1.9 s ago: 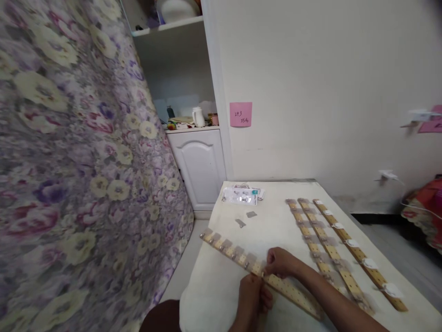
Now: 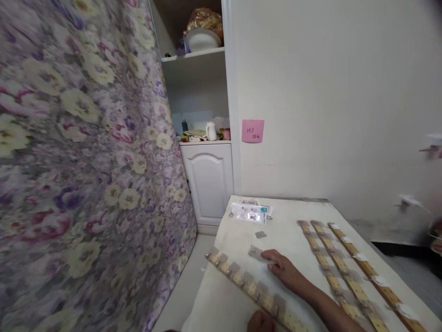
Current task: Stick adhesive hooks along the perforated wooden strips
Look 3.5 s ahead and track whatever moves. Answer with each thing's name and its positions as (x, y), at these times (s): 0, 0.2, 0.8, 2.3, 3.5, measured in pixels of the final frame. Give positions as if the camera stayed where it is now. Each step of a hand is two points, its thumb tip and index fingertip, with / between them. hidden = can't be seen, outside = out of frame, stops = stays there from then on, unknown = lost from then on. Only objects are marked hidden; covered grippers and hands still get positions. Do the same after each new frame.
clear adhesive hook: (256, 253) (273, 273) (309, 330) (301, 321) (297, 320)
right hand: (269, 265)/(261, 257) (296, 285)/(284, 278) outside/(319, 325) (313, 320)/(300, 309) (308, 326)/(300, 310)

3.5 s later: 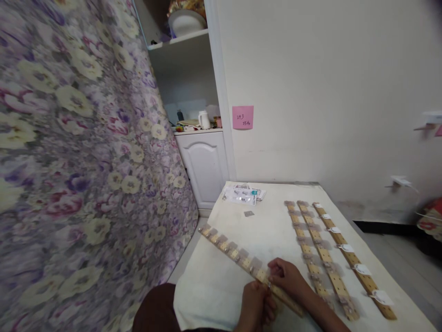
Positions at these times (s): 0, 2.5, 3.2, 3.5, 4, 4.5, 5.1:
clear adhesive hook: (249, 214) (249, 213) (271, 261) (274, 275) (290, 292) (292, 290) (295, 293)
right hand: (273, 280)/(269, 270) (253, 220)/(248, 213) (289, 267)/(278, 257) (294, 281)/(282, 270) (294, 291)/(292, 285) (301, 289)/(294, 284) (304, 291)/(296, 286)

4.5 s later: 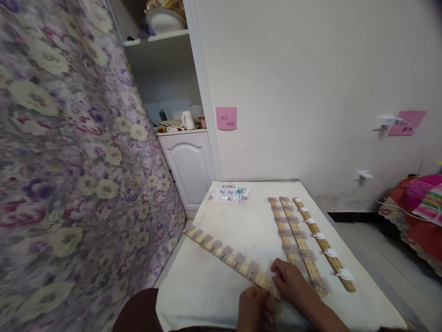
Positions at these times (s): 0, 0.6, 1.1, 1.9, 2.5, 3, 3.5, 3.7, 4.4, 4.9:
clear adhesive hook: (273, 281) (275, 284) (274, 284) (274, 284) (273, 285) (273, 285) (274, 286) (276, 287) (274, 290) hidden
left hand: (267, 288)/(268, 300) (268, 289)/(271, 300) (268, 287)/(269, 300) (267, 287)/(270, 300) (269, 284)/(270, 300) (269, 287)/(271, 300) (267, 290)/(270, 303) (259, 292)/(262, 300) (250, 284)/(254, 290) (248, 291)/(250, 292)
right hand: (280, 279)/(274, 276) (283, 280)/(276, 277) (283, 279)/(276, 275) (284, 278)/(279, 277) (279, 285)/(274, 286) (279, 283)/(274, 287) (279, 284)/(275, 288) (277, 274)/(274, 279) (264, 268)/(262, 268) (264, 284)/(260, 278)

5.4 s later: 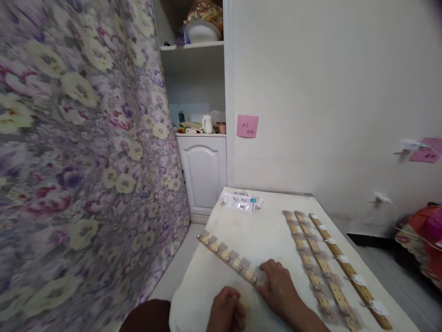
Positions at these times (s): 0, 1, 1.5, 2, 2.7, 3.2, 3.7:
perforated wooden strip: (246, 271) (242, 266) (261, 254) (283, 246) (287, 244) (288, 246) (288, 248)
right hand: (264, 286)/(259, 272) (253, 274)/(245, 255) (270, 263)/(263, 251) (287, 248)/(284, 242) (288, 245)/(288, 242) (295, 243)/(292, 241) (360, 260)/(358, 263)

